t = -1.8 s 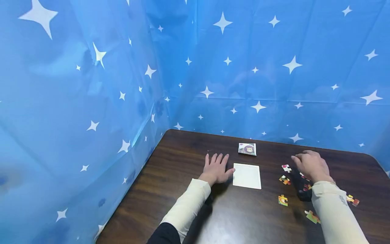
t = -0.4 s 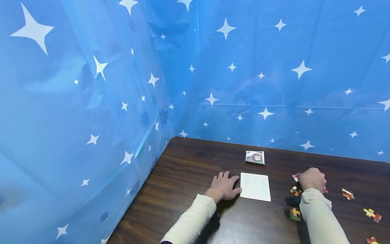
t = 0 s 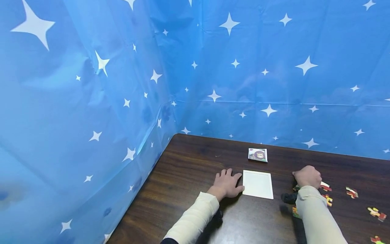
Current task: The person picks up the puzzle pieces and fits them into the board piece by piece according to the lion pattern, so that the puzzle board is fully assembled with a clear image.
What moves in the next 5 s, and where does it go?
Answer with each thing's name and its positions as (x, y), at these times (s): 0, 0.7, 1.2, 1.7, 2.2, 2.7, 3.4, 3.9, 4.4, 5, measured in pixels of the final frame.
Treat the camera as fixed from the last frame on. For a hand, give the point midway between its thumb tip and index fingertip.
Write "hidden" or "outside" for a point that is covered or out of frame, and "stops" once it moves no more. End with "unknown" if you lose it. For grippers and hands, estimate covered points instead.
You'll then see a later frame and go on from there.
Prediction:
white puzzle piece with pink spot: (294, 174) (285, 172) (256, 173) (250, 175) stops
left hand: (235, 176) (236, 175) (237, 176) (237, 177) (237, 176) (237, 177) (245, 179) stops
right hand: (289, 171) (278, 167) (250, 167) (244, 169) (243, 168) (245, 166) (247, 165) (259, 162) (306, 155) (322, 175)

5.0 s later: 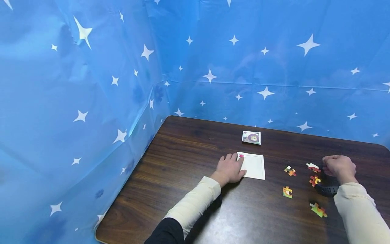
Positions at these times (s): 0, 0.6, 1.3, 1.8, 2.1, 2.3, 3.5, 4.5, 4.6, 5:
white and red puzzle piece: (313, 167) (313, 167) (302, 162) (297, 158) (281, 154) (269, 153) (250, 158) stops

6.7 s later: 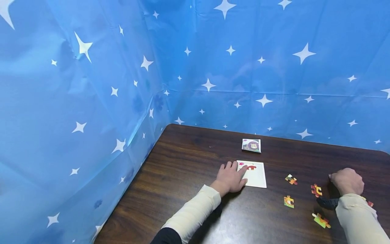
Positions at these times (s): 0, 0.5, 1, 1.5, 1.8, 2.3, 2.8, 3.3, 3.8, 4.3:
dark green, white and red puzzle piece: (331, 176) (330, 176) (329, 176) (296, 169) (275, 167) (258, 168) stops

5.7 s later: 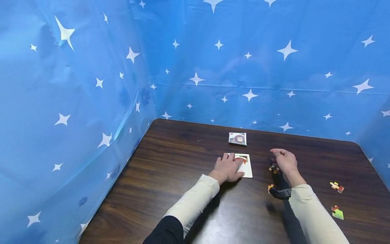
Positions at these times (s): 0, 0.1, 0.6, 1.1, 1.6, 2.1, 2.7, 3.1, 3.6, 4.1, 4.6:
left hand: (236, 163) (236, 163) (227, 161) (223, 161) stops
right hand: (264, 149) (267, 150) (273, 155) (268, 158) (262, 162) (260, 163) (259, 162) (258, 165) (258, 164) (257, 162) (260, 164)

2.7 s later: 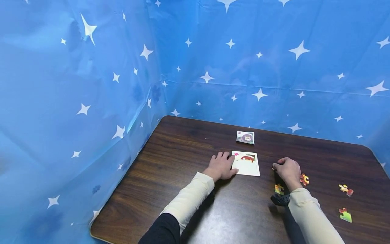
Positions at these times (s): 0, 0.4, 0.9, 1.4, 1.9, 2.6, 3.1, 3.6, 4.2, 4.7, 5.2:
orange, green and white puzzle piece: (274, 169) hidden hidden hidden (275, 167) (275, 167) (274, 163) (260, 161) (243, 161) (239, 162) (239, 163)
right hand: (266, 162) (265, 164) (265, 164) (264, 161) (268, 163) (267, 164) (266, 158) (253, 153) (238, 154) (235, 155) (235, 157)

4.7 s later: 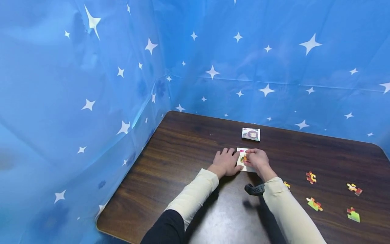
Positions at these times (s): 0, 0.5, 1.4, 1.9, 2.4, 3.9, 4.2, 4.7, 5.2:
red and yellow puzzle piece: (311, 178) (311, 178) (311, 178) (311, 178) (311, 178) (311, 178) (311, 178) (307, 174) (295, 163)
right hand: (240, 152) (240, 154) (248, 151) (281, 148) (308, 154) (309, 164) (304, 175) (296, 173) (286, 158)

